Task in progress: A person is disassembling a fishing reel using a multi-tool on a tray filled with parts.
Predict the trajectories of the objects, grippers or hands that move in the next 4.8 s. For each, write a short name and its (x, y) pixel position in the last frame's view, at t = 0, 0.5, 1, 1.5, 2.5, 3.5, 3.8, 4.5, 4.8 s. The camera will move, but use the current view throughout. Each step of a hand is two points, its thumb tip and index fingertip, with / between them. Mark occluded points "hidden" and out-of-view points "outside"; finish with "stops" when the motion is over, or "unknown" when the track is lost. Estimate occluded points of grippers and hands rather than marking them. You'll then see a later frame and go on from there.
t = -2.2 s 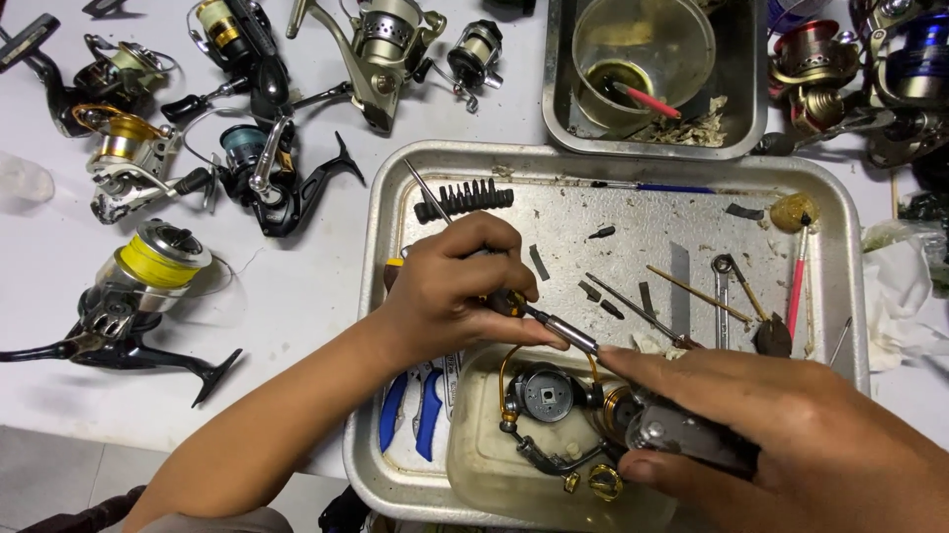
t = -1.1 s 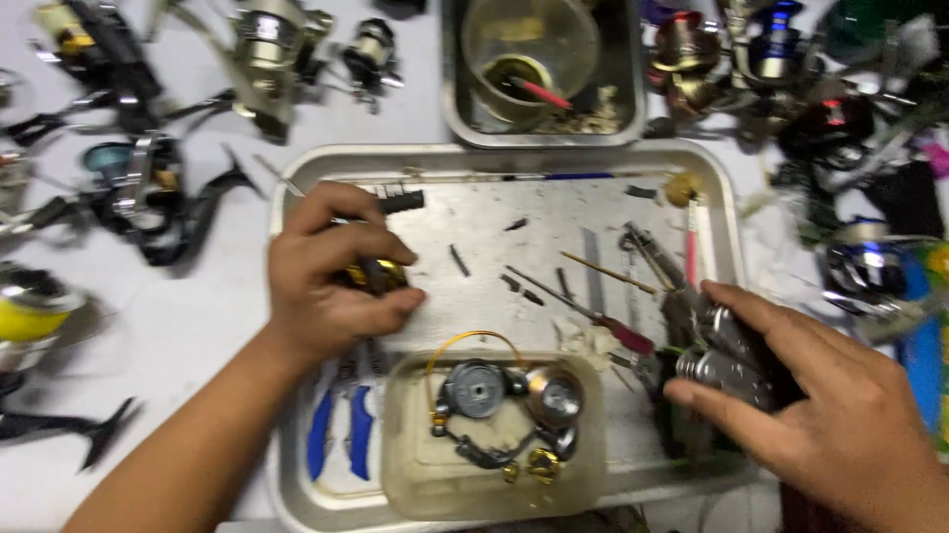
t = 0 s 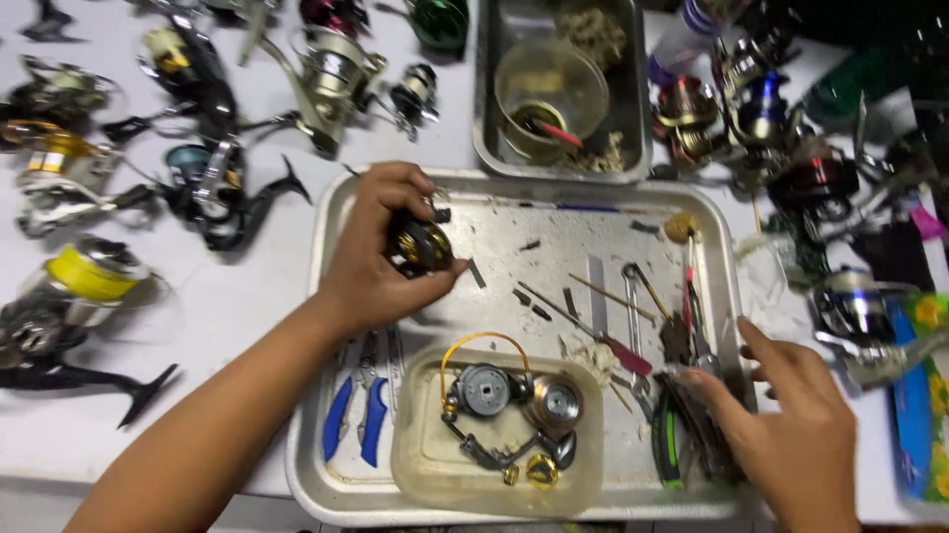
gray and gold fishing reel body: (418, 246) (537, 211) (561, 232) (552, 248) (555, 252) (562, 245) (589, 217) (600, 194) (601, 201)
left hand: (462, 265)/(426, 213) (568, 263)/(567, 171) (569, 280)/(587, 178) (567, 302)/(583, 194) (570, 302)/(584, 200) (580, 290)/(589, 189) (553, 227)/(532, 104) (578, 212)/(590, 166) (580, 223)/(591, 188)
right hand: (694, 380)/(741, 324) (645, 308)/(648, 226) (580, 275)/(578, 219) (567, 287)/(565, 238) (564, 290)/(566, 243) (574, 273)/(583, 243) (616, 239)/(609, 189) (618, 229)/(615, 183) (634, 226)/(630, 179)

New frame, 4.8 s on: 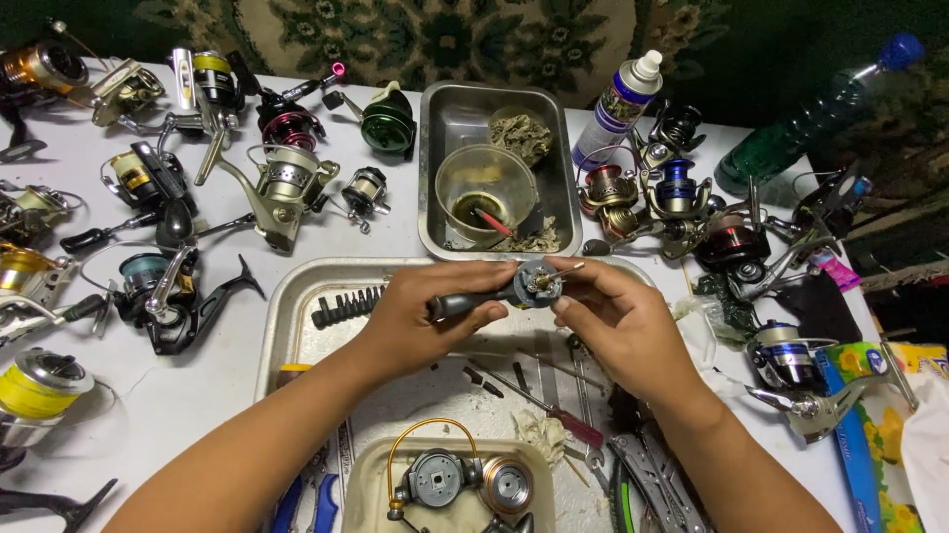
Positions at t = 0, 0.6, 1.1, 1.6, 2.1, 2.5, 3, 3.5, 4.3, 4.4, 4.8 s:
gray and gold fishing reel body: (526, 287) (523, 282) (514, 283) (525, 276) (513, 285) (504, 282) (506, 290) stops
left hand: (506, 311)/(512, 278) (503, 306)/(515, 285) (506, 311)/(520, 295) (504, 343)/(539, 292) (492, 302)/(503, 224) (504, 302)/(511, 254) (499, 308)/(511, 265) stops
right hand: (561, 307)/(553, 264) (559, 311)/(556, 295) (556, 294)/(558, 293) (570, 294)/(568, 290) (558, 302)/(566, 290) (557, 286)/(554, 283) (561, 289)/(554, 295) (550, 300)/(551, 290) (548, 299)/(544, 294) stops

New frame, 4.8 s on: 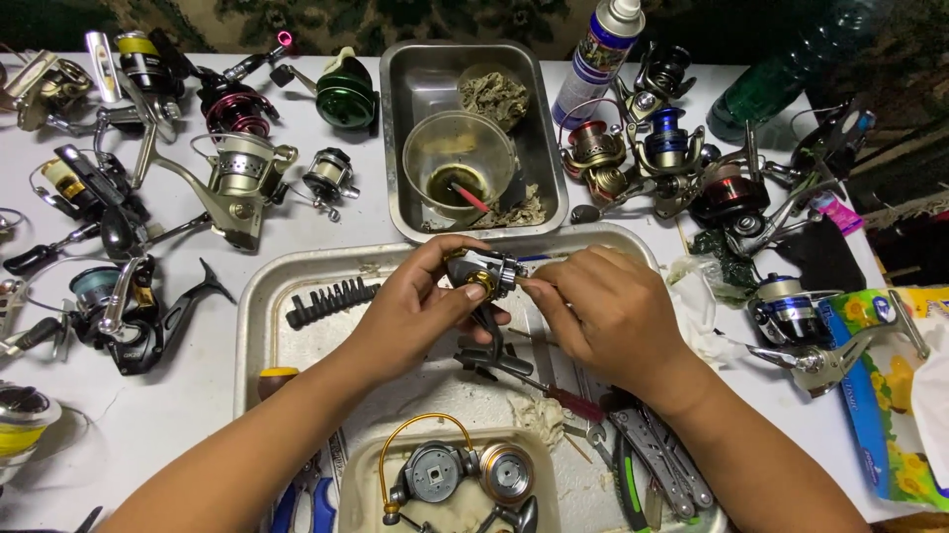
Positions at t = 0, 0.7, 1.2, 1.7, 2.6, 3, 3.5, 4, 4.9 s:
gray and gold fishing reel body: (480, 277) (476, 272) (482, 272) (481, 269) (481, 263) (482, 264) (486, 261) (487, 263) (480, 257)
left hand: (476, 297)/(489, 254) (470, 293)/(482, 248) (481, 301)/(490, 245) (482, 299)/(488, 243) (479, 293)/(479, 231) (480, 294)/(478, 230) (482, 291)/(476, 222) stops
right hand: (530, 278)/(532, 281) (523, 287)/(529, 274) (527, 277)/(523, 272) (527, 272)/(527, 269) (525, 270)/(524, 271) (518, 273)/(522, 260) (528, 267)/(528, 269) stops

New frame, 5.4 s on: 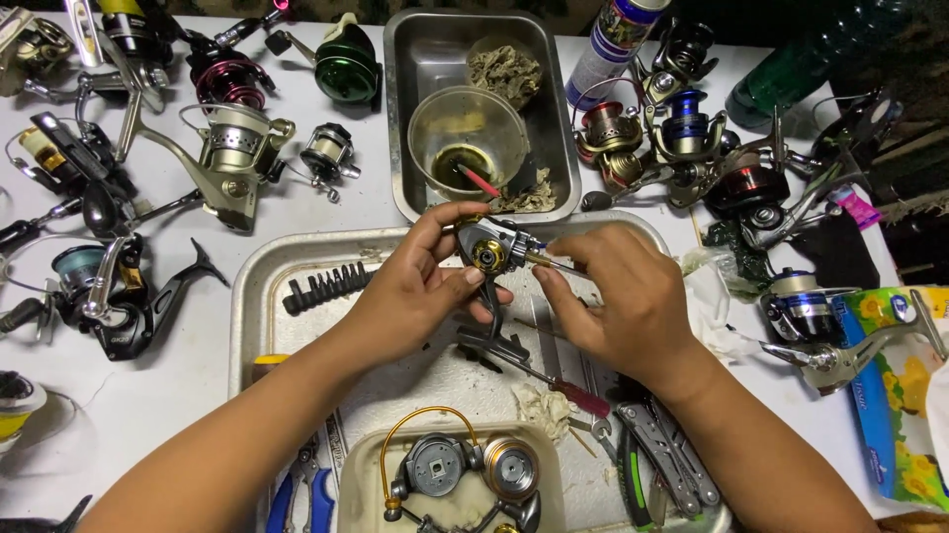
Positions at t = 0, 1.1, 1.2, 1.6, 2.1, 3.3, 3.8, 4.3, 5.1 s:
gray and gold fishing reel body: (491, 249) (495, 265) (496, 265) (494, 261) (486, 258) (514, 280) (512, 287) (525, 283) (512, 298)
left hand: (473, 275)/(485, 207) (487, 284)/(485, 234) (487, 287)/(486, 238) (486, 285)/(485, 232) (480, 279)/(479, 227) (490, 306)/(505, 232) (492, 311)/(510, 253) (515, 302)/(508, 249) (532, 335)/(536, 250)
right hand: (543, 264)/(547, 252) (546, 263)/(544, 270) (555, 256)/(547, 283) (543, 268)/(550, 261) (545, 267)/(540, 258) (521, 315)/(529, 247) (529, 308)/(537, 272) (546, 315)/(552, 267) (517, 342)/(535, 264)

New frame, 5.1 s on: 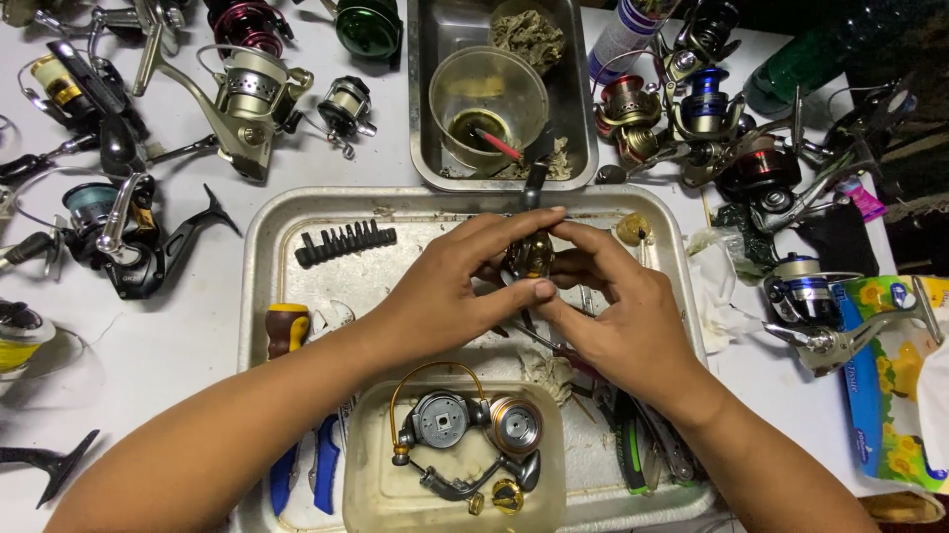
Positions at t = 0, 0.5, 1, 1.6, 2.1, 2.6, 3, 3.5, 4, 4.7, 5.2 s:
gray and gold fishing reel body: (529, 253) (526, 255) (526, 258) (525, 262) (480, 251) (432, 230) (448, 226) (455, 235) (466, 245) (480, 257) (479, 259)
chrome and black screwdriver bit holder: hidden hidden hidden hidden hidden hidden (646, 297) (647, 298) (638, 285) (535, 261) (529, 260)
left hand: (548, 289)/(557, 206) (549, 289)/(554, 212) (548, 290)/(552, 217) (551, 293)/(555, 218) (491, 244)/(489, 234) (450, 213)/(442, 204) (471, 214)/(459, 205) (495, 241)/(479, 223) (508, 257)/(489, 238) (528, 286)/(509, 243) (526, 285)/(507, 241)
right hand: (531, 298)/(554, 222) (536, 299)/(554, 233) (537, 296)/(552, 235) (536, 313)/(550, 242) (578, 321)/(574, 230) (649, 324)/(641, 264) (642, 316)/(655, 291) (645, 310)/(646, 308) (639, 301)/(653, 297) (544, 268)/(530, 248) (543, 268)/(531, 244)

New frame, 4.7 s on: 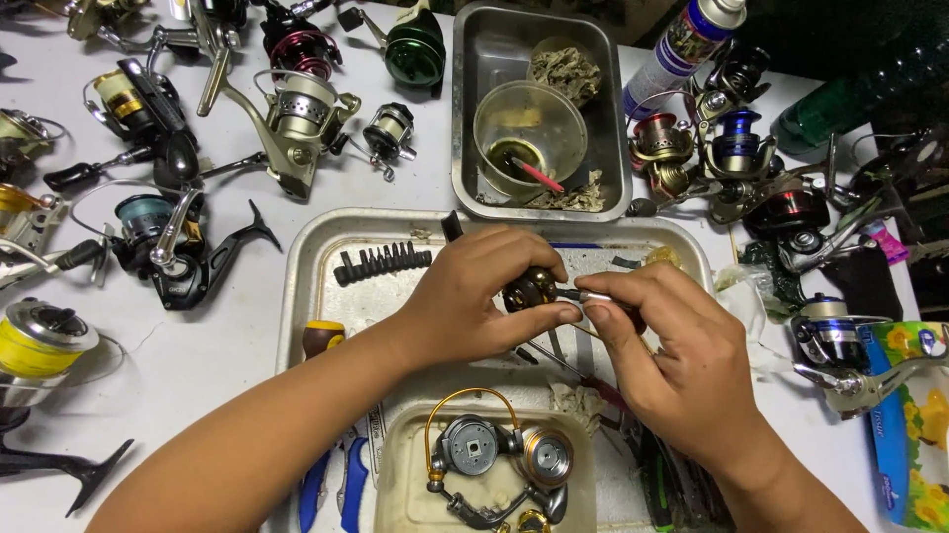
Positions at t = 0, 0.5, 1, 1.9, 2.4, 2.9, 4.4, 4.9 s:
gray and gold fishing reel body: (529, 289) (529, 290) (529, 294) (533, 309) (537, 314) (534, 316) (525, 302) (515, 300)
silver folding multi-tool: (688, 483) (688, 483) (688, 483) (688, 483) (688, 483) (688, 483) (706, 480) (690, 307)
left hand: (577, 321)/(558, 277) (576, 319)/(557, 275) (576, 318)/(558, 273) (575, 323)/(560, 290) (575, 320)/(566, 300) (575, 317)/(560, 304) (568, 304)/(556, 298) (562, 298)/(552, 292)
right hand: (596, 304)/(582, 283) (597, 305)/(584, 281) (597, 305)/(585, 285) (593, 317)/(576, 302) (592, 322)/(581, 313) (592, 321)/(593, 280) (723, 459)/(670, 436) (653, 343)/(660, 285)

